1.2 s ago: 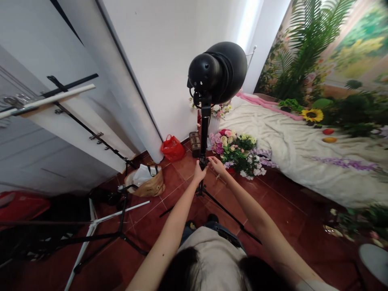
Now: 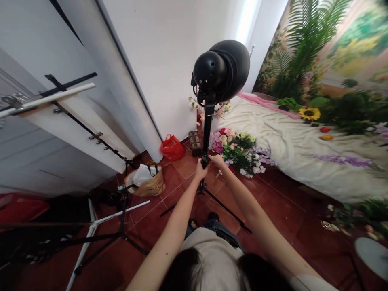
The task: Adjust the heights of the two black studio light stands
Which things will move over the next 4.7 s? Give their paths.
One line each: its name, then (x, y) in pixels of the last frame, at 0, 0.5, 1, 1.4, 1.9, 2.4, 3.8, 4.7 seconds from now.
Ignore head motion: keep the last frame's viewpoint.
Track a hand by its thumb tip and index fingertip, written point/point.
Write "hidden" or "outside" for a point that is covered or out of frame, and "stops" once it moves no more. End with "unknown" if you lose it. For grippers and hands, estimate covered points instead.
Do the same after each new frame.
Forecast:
black light stand with round dome lamp: (207, 137) (205, 141) (211, 149) (215, 156) (215, 156) hidden hidden hidden

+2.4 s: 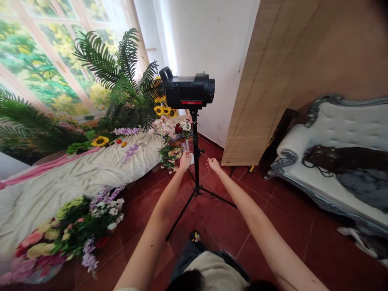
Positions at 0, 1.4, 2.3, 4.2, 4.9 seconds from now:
black light stand with ZHEYU studio light: (196, 144) (195, 142) (196, 141) (196, 120) (196, 122)
left hand: (191, 155)/(190, 152) (199, 144)/(197, 142) stops
right hand: (208, 159)/(208, 161) (202, 145)/(202, 150) (206, 150)/(202, 148) (188, 121)/(193, 112) (201, 136)/(201, 131)

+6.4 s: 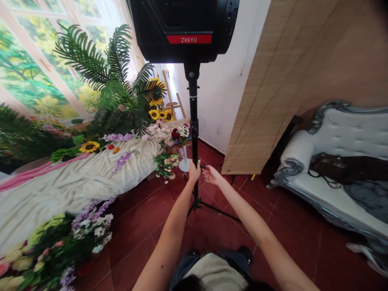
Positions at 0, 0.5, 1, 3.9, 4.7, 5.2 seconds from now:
black light stand with ZHEYU studio light: (195, 131) (195, 131) (194, 131) outside hidden hidden
right hand: (205, 167)/(202, 172) (205, 171)/(205, 165) (204, 166)/(205, 168) outside unknown

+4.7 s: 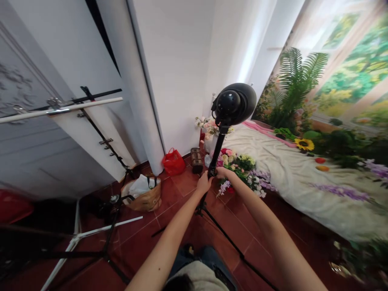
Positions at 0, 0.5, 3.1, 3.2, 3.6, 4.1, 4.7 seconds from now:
black light stand with round dome lamp: (216, 157) (214, 155) (214, 155) (214, 154) (215, 151) (217, 137) (217, 139)

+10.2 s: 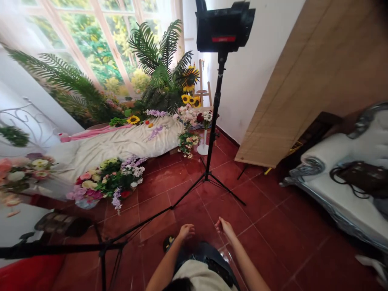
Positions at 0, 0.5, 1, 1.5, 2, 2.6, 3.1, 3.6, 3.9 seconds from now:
black light stand with ZHEYU studio light: (215, 113) (215, 113) (215, 113) (215, 109) (213, 110) (214, 109) (215, 105) (214, 118) (214, 126)
left hand: (192, 226)/(192, 227) (199, 178)/(199, 180) (211, 129)/(209, 125) (218, 123)/(215, 126) (216, 124)/(215, 127) (215, 123)/(215, 127) (216, 123)/(215, 126) (217, 128)/(215, 130) (216, 130)/(215, 129)
right hand: (219, 217)/(218, 224) (223, 187)/(223, 191) (222, 140)/(222, 140) (219, 130)/(219, 131) (219, 131)/(220, 131) (221, 124)/(220, 128) (211, 93)/(214, 91) (211, 105)/(214, 104) (210, 115)/(213, 114)

